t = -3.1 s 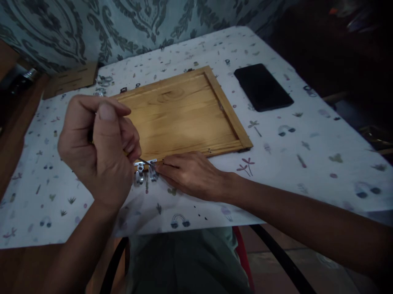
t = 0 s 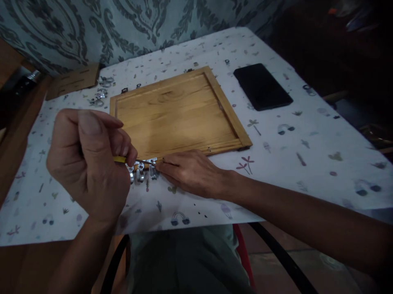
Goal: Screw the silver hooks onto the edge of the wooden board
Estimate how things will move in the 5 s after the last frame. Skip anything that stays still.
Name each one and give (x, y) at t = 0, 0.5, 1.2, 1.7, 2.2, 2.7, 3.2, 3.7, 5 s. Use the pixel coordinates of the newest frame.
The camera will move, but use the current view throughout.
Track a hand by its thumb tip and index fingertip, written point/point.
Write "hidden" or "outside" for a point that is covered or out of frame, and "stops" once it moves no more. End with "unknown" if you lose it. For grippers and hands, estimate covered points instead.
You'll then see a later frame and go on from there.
yellow-handled screwdriver: (124, 160) (126, 160) (150, 160) (153, 164) (139, 159) (105, 164) (112, 167) (116, 169) (142, 160)
left hand: (85, 109)/(121, 131) (105, 117)/(126, 129) (139, 114)/(149, 133) (160, 124)/(160, 138) (115, 103)/(119, 125) (61, 98)/(91, 131) (76, 110)/(107, 132) (91, 115)/(120, 135) (116, 113)/(127, 134)

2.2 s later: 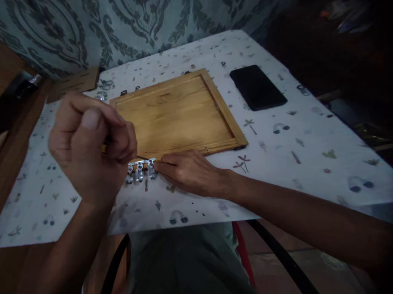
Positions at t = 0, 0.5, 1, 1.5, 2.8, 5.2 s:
yellow-handled screwdriver: (138, 157) (106, 161) (112, 165) (116, 166) (140, 158) hidden
left hand: (115, 106)/(119, 125) (66, 101)/(93, 131) (79, 112)/(108, 132) (93, 117)/(119, 135) (116, 115)/(126, 134) unknown

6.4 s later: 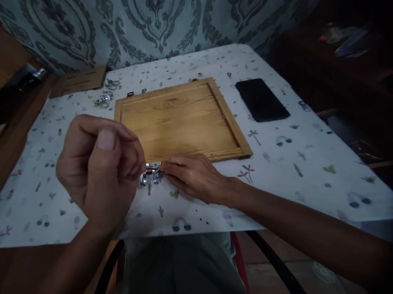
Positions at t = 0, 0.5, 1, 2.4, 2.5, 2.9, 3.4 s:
yellow-handled screwdriver: (148, 168) (153, 169) (155, 169) (164, 168) stops
left hand: (113, 132)/(130, 141) (120, 131)/(137, 145) (127, 132)/(145, 145) (145, 127)/(148, 143) (149, 125)/(152, 143) (163, 125)/(164, 138) (161, 124)/(162, 138)

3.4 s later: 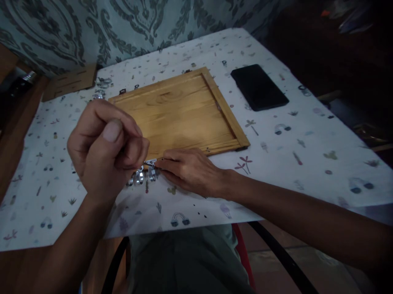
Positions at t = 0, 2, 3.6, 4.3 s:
yellow-handled screwdriver: (147, 164) hidden (69, 255) (120, 208)
right hand: (160, 169)/(159, 168) (150, 191)/(162, 186) (160, 165)/(174, 180) (132, 261)/(112, 252)

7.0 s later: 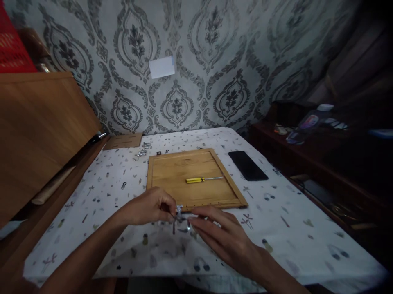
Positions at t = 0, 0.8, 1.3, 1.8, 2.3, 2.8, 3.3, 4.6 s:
silver hook: (184, 224) (185, 262) (186, 292) (193, 235) (190, 213) stops
left hand: (176, 222)/(173, 223) outside (186, 271)/(181, 277) (183, 254)/(188, 242) (185, 252)/(192, 250) (184, 215)/(185, 205) (189, 220)/(187, 209) (188, 223)/(186, 210)
right hand: (201, 228)/(190, 222) outside outside (195, 249)/(193, 254) (190, 222)/(190, 226) (190, 218)/(191, 225) stops

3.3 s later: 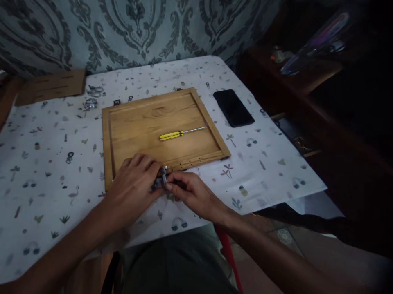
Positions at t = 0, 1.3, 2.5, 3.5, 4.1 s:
right hand: (165, 185)/(167, 191) (163, 184)/(168, 192) (163, 183)/(167, 191) (162, 182)/(166, 191) (177, 179)/(166, 175)

